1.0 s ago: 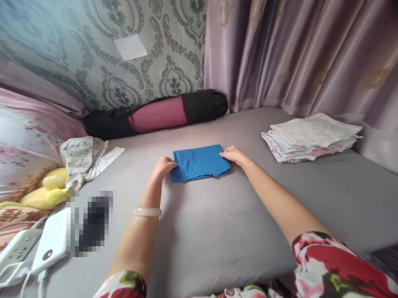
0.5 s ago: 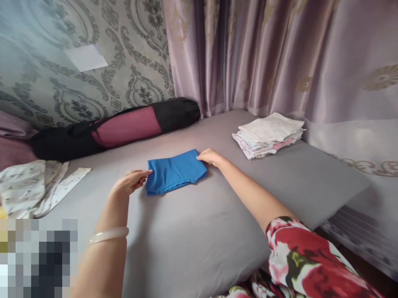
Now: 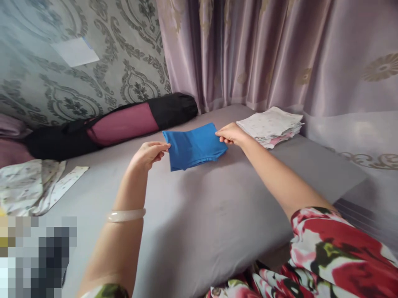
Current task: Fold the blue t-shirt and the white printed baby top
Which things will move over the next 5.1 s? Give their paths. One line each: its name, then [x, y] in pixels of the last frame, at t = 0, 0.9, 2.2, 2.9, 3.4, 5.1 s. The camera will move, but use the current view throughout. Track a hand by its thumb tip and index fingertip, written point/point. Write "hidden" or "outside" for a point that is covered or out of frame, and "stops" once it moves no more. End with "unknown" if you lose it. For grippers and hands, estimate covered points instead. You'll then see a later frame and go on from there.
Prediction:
blue t-shirt: [195, 147] [282, 104] [269, 119] [260, 122] stops
left hand: [173, 147]/[168, 148] [251, 114]/[251, 118] [197, 147]/[196, 146] [157, 166]/[154, 164] [156, 164]/[156, 165] unknown
right hand: [216, 135]/[217, 137] [295, 95]/[295, 99] [281, 111]/[286, 109] [255, 117]/[260, 115] unknown

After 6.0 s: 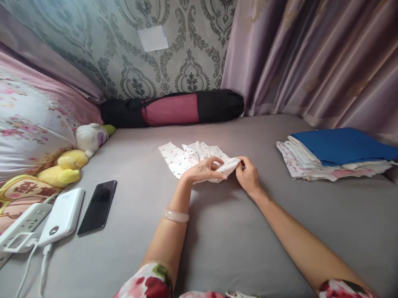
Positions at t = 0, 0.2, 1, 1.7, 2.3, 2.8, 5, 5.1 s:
white printed baby top: [196, 157] [197, 157] [199, 160] [197, 158] [209, 159] [211, 158] [212, 140] [215, 139]
left hand: [227, 176]/[226, 165] [222, 178]/[223, 166] [216, 162]/[218, 161] [221, 163]/[219, 167] [201, 164]/[208, 154] [202, 157]/[202, 156] [180, 115]/[177, 119] [179, 126]/[178, 129]
right hand: [237, 161]/[234, 160] [241, 160]/[238, 159] [245, 163]/[243, 163] [227, 166]/[224, 165] [242, 157]/[241, 158] [243, 157]/[242, 158] [253, 119]/[252, 119] [258, 126]/[255, 125]

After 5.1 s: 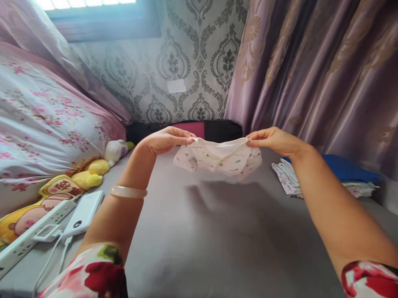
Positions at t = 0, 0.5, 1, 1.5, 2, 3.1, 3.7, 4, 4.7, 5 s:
white printed baby top: [218, 157] [218, 161] [213, 164] [214, 155] [217, 165] [210, 181] [208, 198] [208, 199] [207, 191] [207, 191]
left hand: [195, 143]/[193, 145] [196, 138]/[197, 138] [196, 139]/[198, 139] [193, 134]/[196, 136] [195, 134]/[196, 137] [178, 138]/[178, 140] [194, 168]/[193, 169] [195, 168]/[194, 170] [194, 164]/[190, 166] [177, 164]/[174, 170]
right hand: [247, 145]/[247, 145] [246, 144]/[244, 145] [244, 145]/[241, 145] [243, 143]/[241, 143] [244, 136]/[242, 137] [248, 138]/[245, 140] [226, 169]/[227, 170] [224, 170]/[226, 171] [224, 166]/[225, 167] [236, 167]/[238, 176]

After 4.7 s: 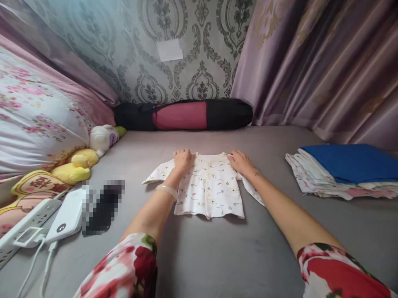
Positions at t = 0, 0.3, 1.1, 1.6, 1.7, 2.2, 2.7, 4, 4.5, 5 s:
left hand: [194, 155]/[190, 157] [175, 155]/[172, 161] [164, 168]/[157, 166] [160, 163]/[159, 161] [158, 164]/[158, 160] [179, 213]/[177, 201] [182, 201]/[183, 196] [205, 218]/[200, 218] [206, 203]/[203, 207] [196, 205]/[196, 206]
right hand: [229, 157]/[230, 157] [243, 159]/[245, 169] [266, 183]/[268, 185] [273, 172]/[272, 171] [276, 174]/[273, 171] [237, 216]/[239, 202] [241, 199]/[236, 193] [215, 214]/[217, 217] [222, 181]/[225, 186] [211, 212]/[214, 219]

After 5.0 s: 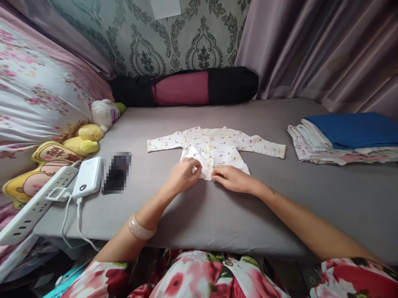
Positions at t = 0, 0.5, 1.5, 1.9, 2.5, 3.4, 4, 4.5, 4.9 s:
left hand: [198, 169]/[199, 170] [184, 166]/[182, 162] [224, 161]/[224, 157] [229, 164]/[225, 152] [227, 158]/[220, 149] [214, 151]/[206, 145] [182, 145]/[180, 150] [180, 144]/[179, 145] [210, 151]/[215, 150]
right hand: [213, 174]/[215, 179] [205, 163]/[206, 151] [232, 128]/[229, 129] [226, 127]/[226, 127] [224, 125]/[224, 126] [200, 126]/[198, 126] [192, 158]/[194, 148] [191, 159]/[192, 148] [228, 138]/[222, 134]

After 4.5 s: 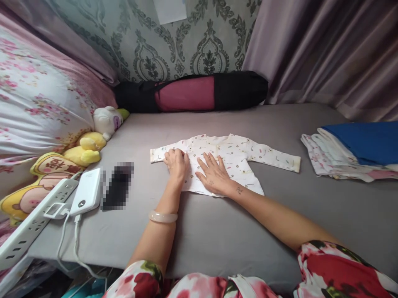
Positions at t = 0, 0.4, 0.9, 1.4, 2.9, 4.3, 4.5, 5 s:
left hand: [185, 154]/[184, 155] [218, 164]/[222, 162] [263, 172]/[254, 170] [243, 165]/[244, 160] [237, 139]/[244, 136] [249, 153]/[248, 142] [251, 154]/[248, 142] [254, 157]/[249, 142]
right hand: [197, 173]/[197, 159] [237, 149]/[230, 145] [291, 156]/[287, 152] [293, 153]/[291, 153] [290, 151]/[289, 149] [297, 144]/[295, 147] [301, 135]/[301, 138] [284, 122]/[283, 129]

